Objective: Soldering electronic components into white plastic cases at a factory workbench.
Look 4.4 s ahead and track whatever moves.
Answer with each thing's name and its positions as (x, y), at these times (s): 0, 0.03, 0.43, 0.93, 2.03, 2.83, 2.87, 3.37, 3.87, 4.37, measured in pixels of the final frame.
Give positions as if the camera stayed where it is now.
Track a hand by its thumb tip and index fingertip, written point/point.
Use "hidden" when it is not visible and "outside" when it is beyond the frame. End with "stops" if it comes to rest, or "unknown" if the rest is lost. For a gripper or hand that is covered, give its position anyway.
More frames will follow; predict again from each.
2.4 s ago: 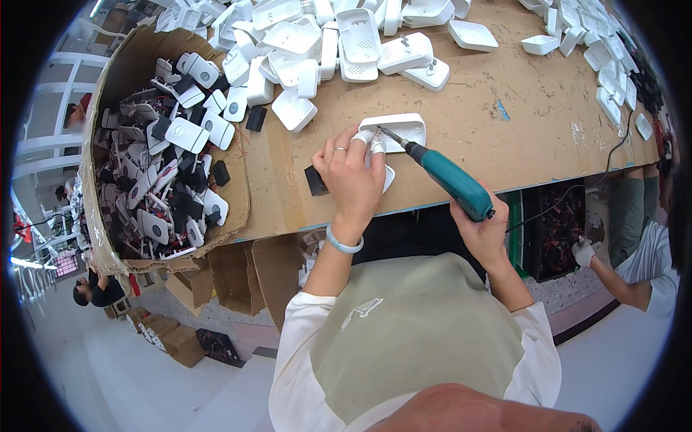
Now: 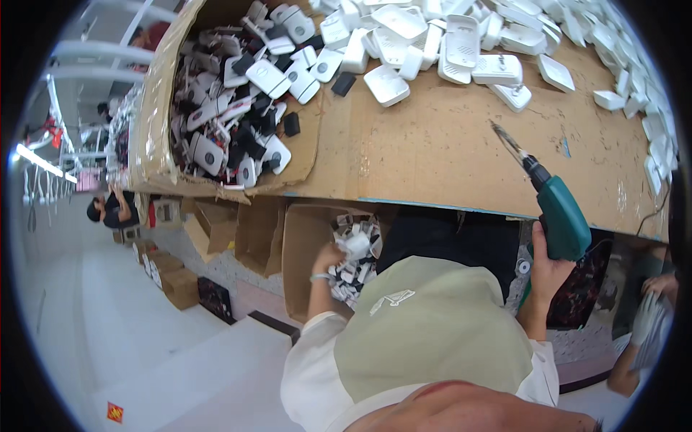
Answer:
green soldering gun: (560, 214) (558, 212) (565, 203) (584, 206) (562, 204) (545, 210) (545, 208) (522, 196) (516, 194) (513, 195)
white plastic case: (386, 85) (386, 85) (386, 85) (439, 124) (445, 134) (445, 134) (445, 134) (451, 130) stops
white cover with wired black module: hidden hidden hidden hidden (350, 141) (405, 167) (407, 168) (454, 176) stops
left hand: (344, 257)/(344, 255) (345, 262)/(342, 259) (373, 226)/(376, 213) (450, 154)/(447, 150) (367, 154)/(369, 132) (435, 176)/(435, 164) (438, 176)/(439, 163) (444, 145)/(441, 138) stops
right hand: (540, 223)/(550, 215) (536, 221)/(546, 213) (545, 220)/(555, 214) (562, 218)/(570, 207) (539, 215)/(549, 206) (526, 222)/(534, 214) (525, 220)/(532, 214) (515, 212)/(520, 203) stops

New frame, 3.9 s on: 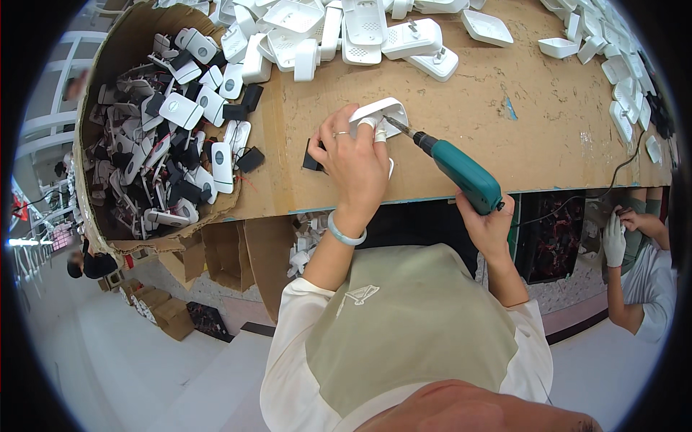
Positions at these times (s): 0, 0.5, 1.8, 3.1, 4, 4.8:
green soldering gun: (464, 173) (460, 174) (498, 185) (473, 180) (458, 172) (459, 172)
right hand: (460, 191)/(465, 179) (460, 191)/(465, 179) (480, 201)/(485, 193) (465, 198)/(471, 185) (459, 189)/(463, 177) (459, 190)/(464, 177)

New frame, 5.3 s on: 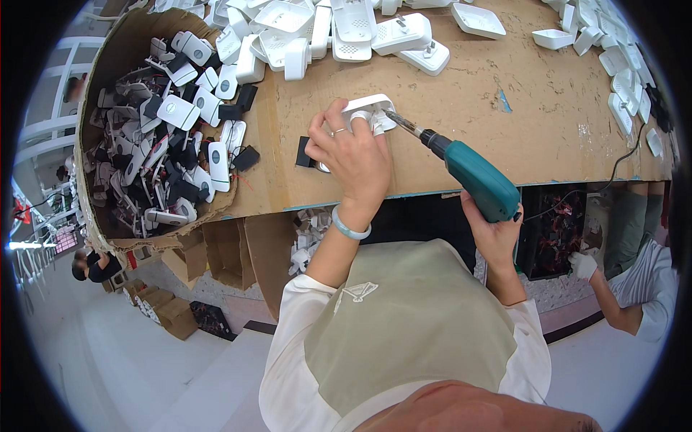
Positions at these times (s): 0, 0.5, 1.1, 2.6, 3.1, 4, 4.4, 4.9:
green soldering gun: (478, 177) (497, 188) (494, 187) (448, 162) (446, 162) (451, 162) (464, 169) (452, 160)
white cover with wired black module: (323, 165) (323, 165) (352, 158) hidden hidden hidden hidden hidden
left hand: (373, 135)/(363, 132) (376, 149)/(364, 135) (373, 159)/(370, 142) (371, 133)/(361, 121) stops
right hand: (464, 196)/(469, 185) (477, 202)/(482, 194) (476, 204)/(481, 196) (450, 183)/(456, 168) (447, 186)/(456, 167) (453, 185)/(461, 169) (460, 187)/(466, 176) (452, 181)/(459, 171)

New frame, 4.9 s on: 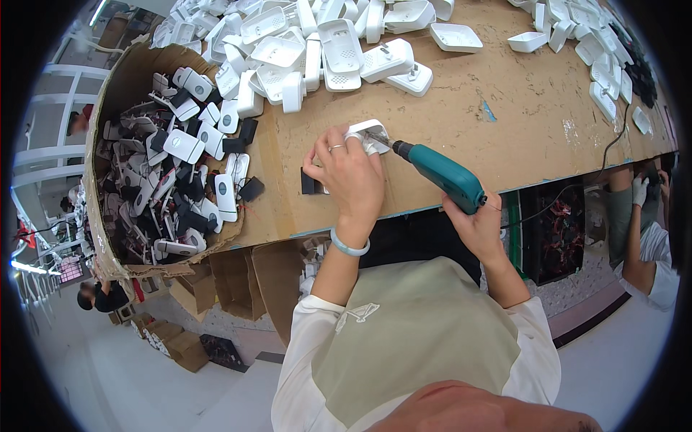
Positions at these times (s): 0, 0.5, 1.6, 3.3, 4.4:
green soldering gun: (444, 175) (447, 175) (489, 192) (511, 193) (544, 173)
left hand: (368, 155)/(356, 143) (369, 155)/(356, 144) (366, 153)/(359, 144) (335, 275)/(332, 274) (255, 184)/(233, 187)
right hand: (447, 195)/(452, 184) (449, 195)/(454, 183) (470, 210)/(475, 201) (490, 209)/(496, 201) (514, 187)/(525, 170)

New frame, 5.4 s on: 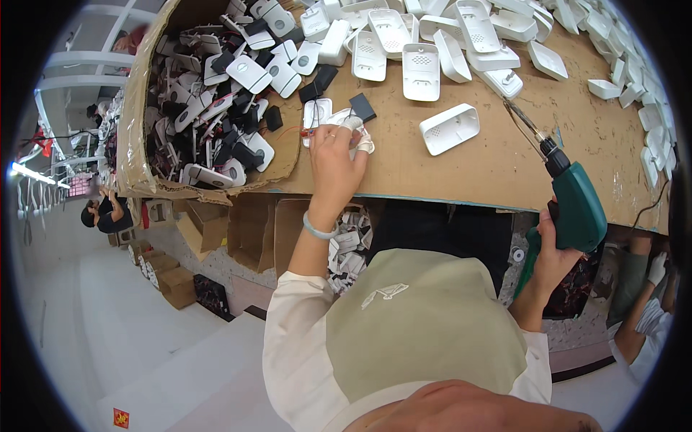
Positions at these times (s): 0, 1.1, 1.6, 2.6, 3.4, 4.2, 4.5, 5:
green soldering gun: (576, 203) (575, 204) (563, 202) (521, 198) (514, 186) (514, 186) (514, 185) (535, 198)
white cover with wired black module: (345, 125) (385, 140) (422, 162) (435, 154) hidden hidden hidden hidden
left hand: (367, 145)/(356, 133) (386, 156)/(373, 130) (433, 175)/(441, 162) (447, 144)/(437, 140) (450, 141)/(440, 133) stops
right hand: (545, 211)/(562, 198) (546, 211)/(560, 203) (538, 212)/(546, 203) (510, 211)/(517, 202) (508, 203)/(514, 193) (510, 204)/(516, 195) (510, 203)/(517, 194) (521, 210)/(526, 204)

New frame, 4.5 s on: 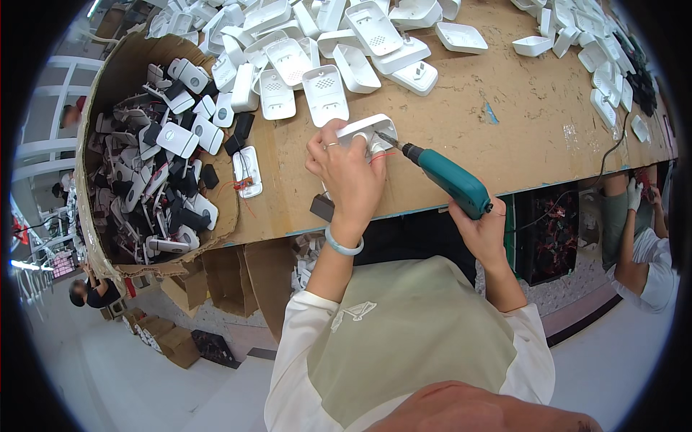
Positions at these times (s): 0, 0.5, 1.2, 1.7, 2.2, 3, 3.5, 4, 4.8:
green soldering gun: (452, 179) (479, 185) (477, 189) (452, 181) (450, 181) (515, 196) (491, 192) (467, 190) (449, 177)
left hand: (378, 154)/(364, 148) (377, 153)/(364, 148) (375, 155)/(363, 150) (377, 155)/(364, 150) (377, 155)/(365, 147) (373, 154)/(362, 150) (378, 174)/(376, 159) (371, 149)/(360, 143) (367, 153)/(357, 144)
right hand: (453, 198)/(458, 187) (465, 202)/(470, 194) (466, 205)/(470, 195) (449, 200)/(454, 192) (450, 201)/(455, 191) (490, 209)/(498, 199) unknown

